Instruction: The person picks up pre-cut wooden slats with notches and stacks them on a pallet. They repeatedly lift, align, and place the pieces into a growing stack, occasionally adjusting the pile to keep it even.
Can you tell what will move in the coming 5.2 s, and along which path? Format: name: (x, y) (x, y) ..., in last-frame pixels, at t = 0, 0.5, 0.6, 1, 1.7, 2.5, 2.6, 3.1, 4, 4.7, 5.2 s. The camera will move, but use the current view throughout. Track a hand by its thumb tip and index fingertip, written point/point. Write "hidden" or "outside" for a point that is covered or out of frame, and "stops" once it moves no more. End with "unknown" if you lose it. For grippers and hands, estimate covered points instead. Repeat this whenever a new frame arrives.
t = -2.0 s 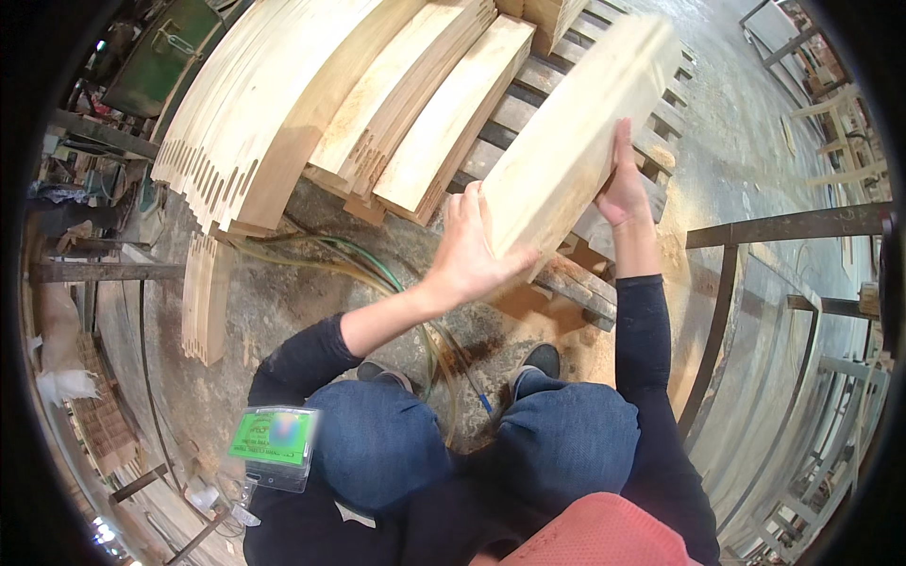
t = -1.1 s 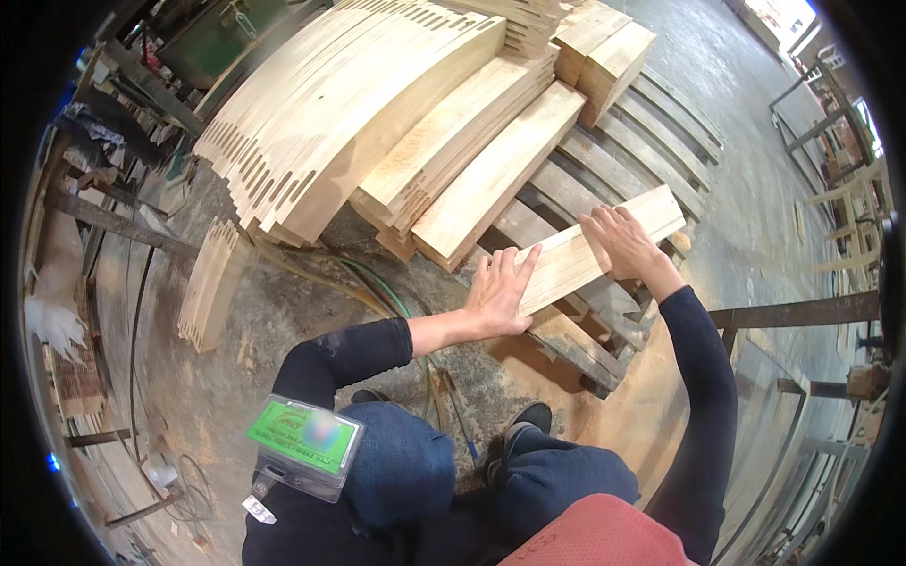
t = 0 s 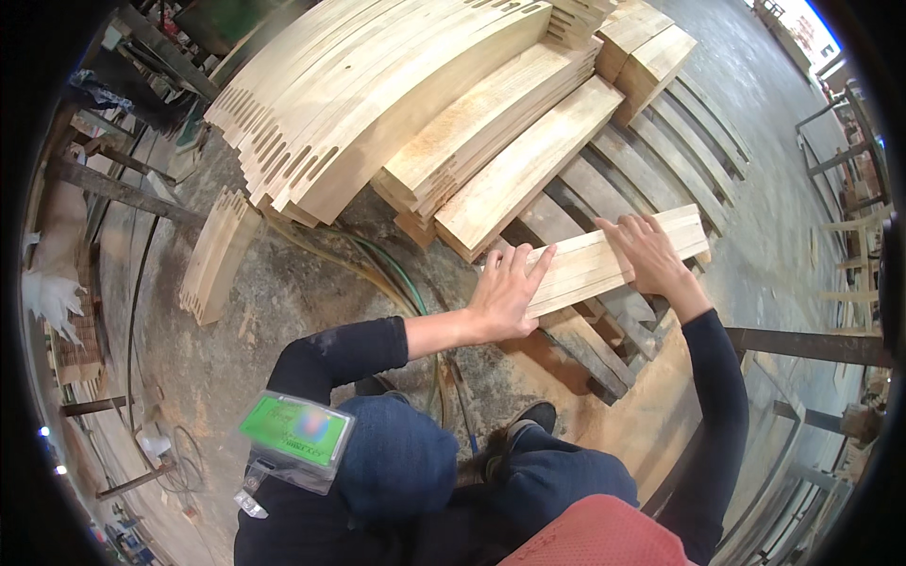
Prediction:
bundle of curved slotted wooden slats: (587, 265) (594, 258) (585, 260) (593, 251) (564, 293) (532, 285) (521, 282) (394, 144) (308, 56) stops
bundle of curved slotted wooden slats: (531, 163) (531, 163) (531, 163) (531, 163) (531, 163) (531, 163) (531, 163) (531, 163) (531, 163) (513, 167) (520, 169)
left hand: (531, 318)/(552, 243) (515, 316)/(542, 247) (516, 319)/(542, 248) (519, 309)/(536, 232) (491, 310)/(513, 324) (538, 328)/(505, 245) (536, 321)/(491, 242) (432, 127)/(395, 29) (412, 77)/(411, 49) (459, 212)/(449, 218) (459, 221)/(447, 227)
right hand: (636, 271)/(600, 215) (623, 281)/(602, 210) (617, 286)/(594, 214) (620, 285)/(633, 223) (636, 287)/(587, 256) (564, 286)/(517, 269) (547, 294)/(513, 282) (560, 279)/(529, 237) (505, 291)/(494, 276) (524, 276)/(514, 261) (500, 199)/(522, 208)

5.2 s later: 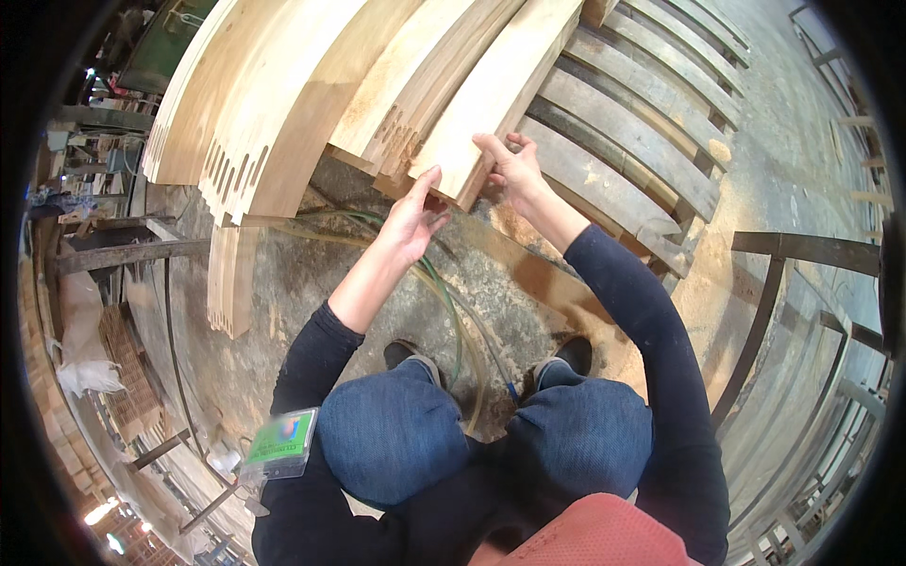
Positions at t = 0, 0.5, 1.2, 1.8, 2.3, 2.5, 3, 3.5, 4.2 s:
bundle of curved slotted wooden slats: (495, 96) (521, 197) (579, 124) (574, 143) (572, 119) (601, 108) (584, 141) (581, 170) (540, 237)
left hand: (437, 166)/(433, 175) (525, 186)/(530, 204) (572, 171)/(557, 85) (509, 206)/(486, 125) (502, 170)/(498, 79) (529, 157)/(529, 67) (516, 185)/(517, 105) (506, 222)/(501, 142) (456, 303)/(442, 233)
right hand: (475, 132)/(509, 136) (497, 285)/(523, 261) (514, 283)/(498, 282) (614, 154)/(572, 85) (656, 116)/(614, 46) (678, 120)/(639, 44) (632, 168)/(602, 91) (636, 193)/(681, 130) (593, 238)/(533, 181)

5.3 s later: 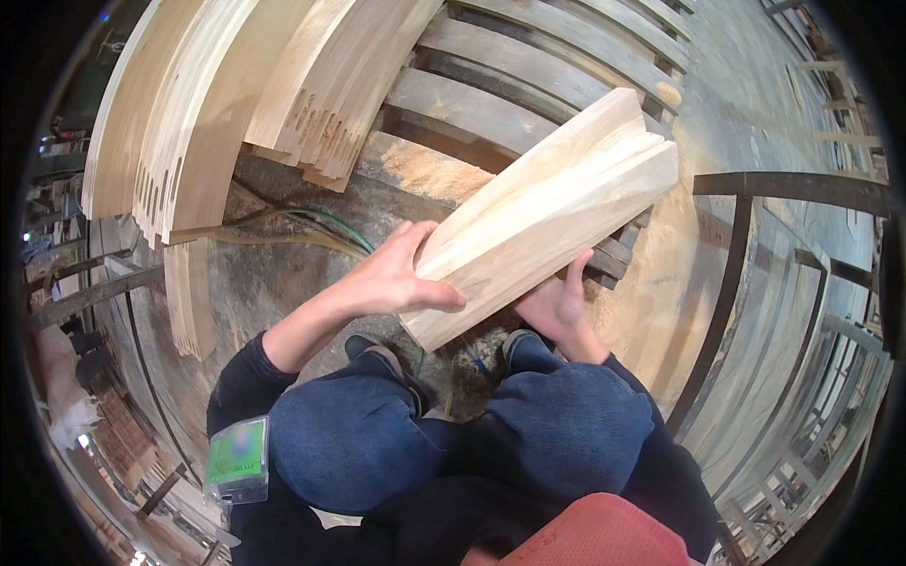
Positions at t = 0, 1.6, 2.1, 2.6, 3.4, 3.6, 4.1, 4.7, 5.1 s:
bundle of curved slotted wooden slats: (538, 215) (470, 140) (460, 139) (351, 137) (184, 46) (195, 37) (174, 31) stops
left hand: (457, 302)/(442, 234) (440, 210)/(401, 153) (487, 170)/(442, 84) (398, 127)/(361, 56) (196, 21)/(174, 1) (207, 19)/outside outside outside outside
right hand: (593, 248)/(511, 238) (501, 190)/(491, 178) (599, 194)/(598, 188) (591, 199)/(591, 191) (587, 201)/(584, 194) (593, 202)/(591, 196) (591, 199)/(585, 206) (584, 206)/(581, 212) (581, 202)/(578, 209)

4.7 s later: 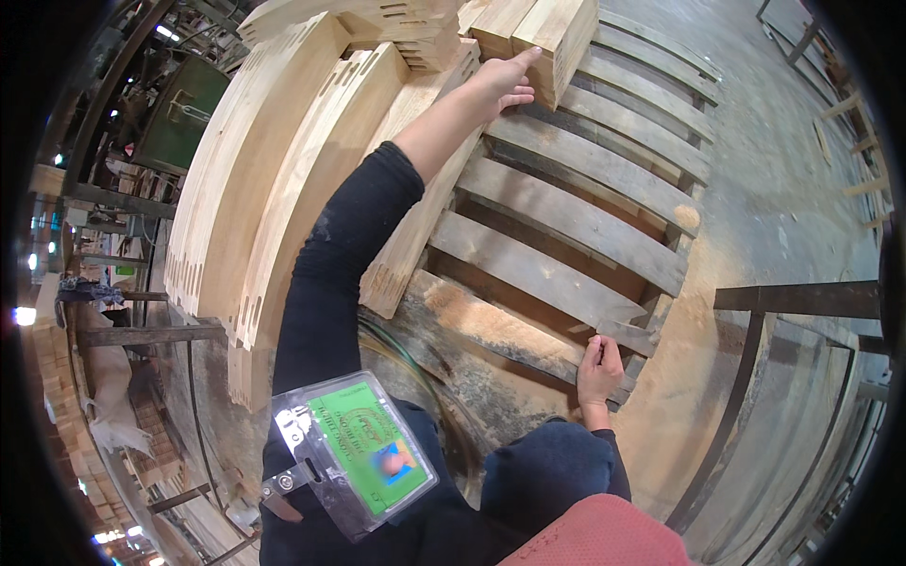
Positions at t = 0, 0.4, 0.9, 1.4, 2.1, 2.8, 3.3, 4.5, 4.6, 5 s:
bundle of curved slotted wooden slats: (368, 17) (368, 17) (368, 17) (368, 17) (311, 14) (413, 36) (589, 238) (536, 285) (568, 298) (567, 292)
left hand: (544, 47)/(520, 66) outside/(467, 9) (462, 61)/(455, 56) (441, 414)/(437, 368) (410, 421)/(403, 377) (516, 24)/(529, 59) (615, 264)/(621, 240) (529, 278)/(568, 220) (535, 261)/(581, 226) (533, 267)/(602, 207)
right hand: (597, 337)/(595, 342) (594, 333)/(592, 339) (601, 326)/(597, 333) outside outside (651, 109)/(657, 106) (667, 233)/(628, 235) (572, 331)/(581, 258) (575, 332)/(587, 259) (609, 333)/(611, 258)

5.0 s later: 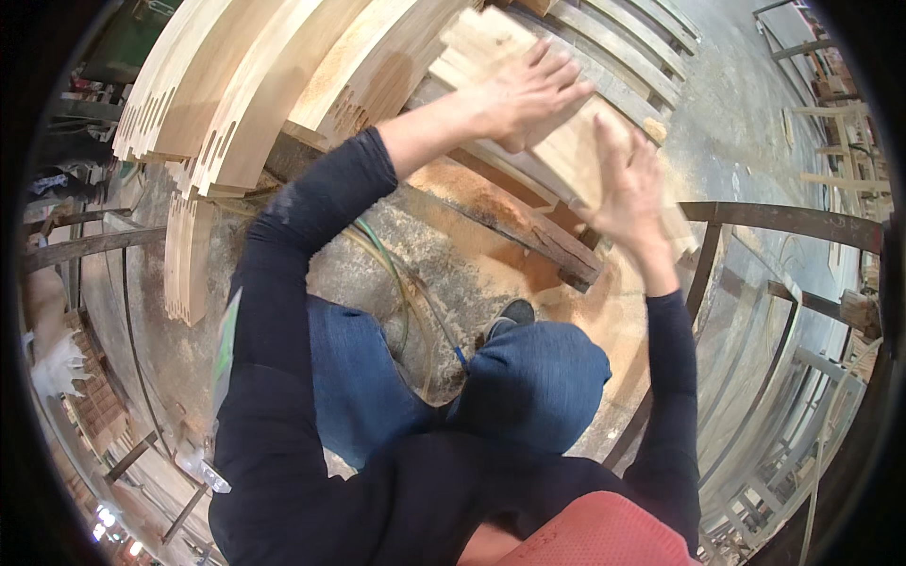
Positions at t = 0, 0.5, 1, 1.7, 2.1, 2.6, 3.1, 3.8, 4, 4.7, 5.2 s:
bundle of curved slotted wooden slats: (569, 130) (526, 196) (530, 182) (520, 169) (524, 169) (496, 187) (526, 144) (522, 153) (525, 177) (458, 141) (469, 160)
left hand: (513, 130)/(592, 80) (473, 223)/(514, 152) (478, 209)/(521, 135) (471, 219)/(493, 136) (467, 216)/(492, 134) (447, 238)/(469, 148) (469, 208)/(481, 120) (470, 221)/(480, 133) (497, 212)/(494, 156) (390, 178)/(407, 174) (435, 162)/(431, 150)
right hand: (586, 199)/(603, 117) (576, 219)/(539, 161) (588, 192)/(547, 145) (573, 185)/(530, 129) (543, 243)/(584, 189) (557, 187)/(515, 128) (586, 152)/(531, 89) (547, 225)/(550, 204) (554, 214)/(501, 200) (487, 133)/(502, 129) (503, 167)/(505, 158)

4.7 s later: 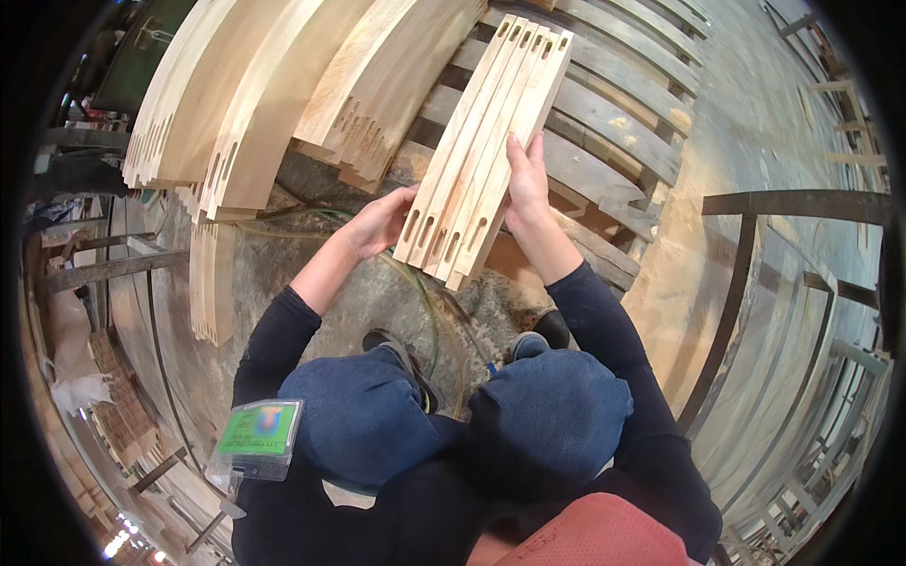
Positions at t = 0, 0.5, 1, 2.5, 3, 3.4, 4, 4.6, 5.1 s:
bundle of curved slotted wooden slats: (488, 149) (500, 167) (505, 165) outside (176, 4) stops
left hand: (420, 188)/(438, 185) (464, 169)/(461, 158) (540, 187)/(478, 108) outside outside outside (463, 3)/outside outside outside
right hand: (517, 138)/(533, 134) (535, 173)/(538, 165) (561, 189)/(543, 180) (556, 203)/(555, 199) (558, 204)/(558, 199) (562, 206)/(561, 202) outside outside (621, 52)/(675, 14)

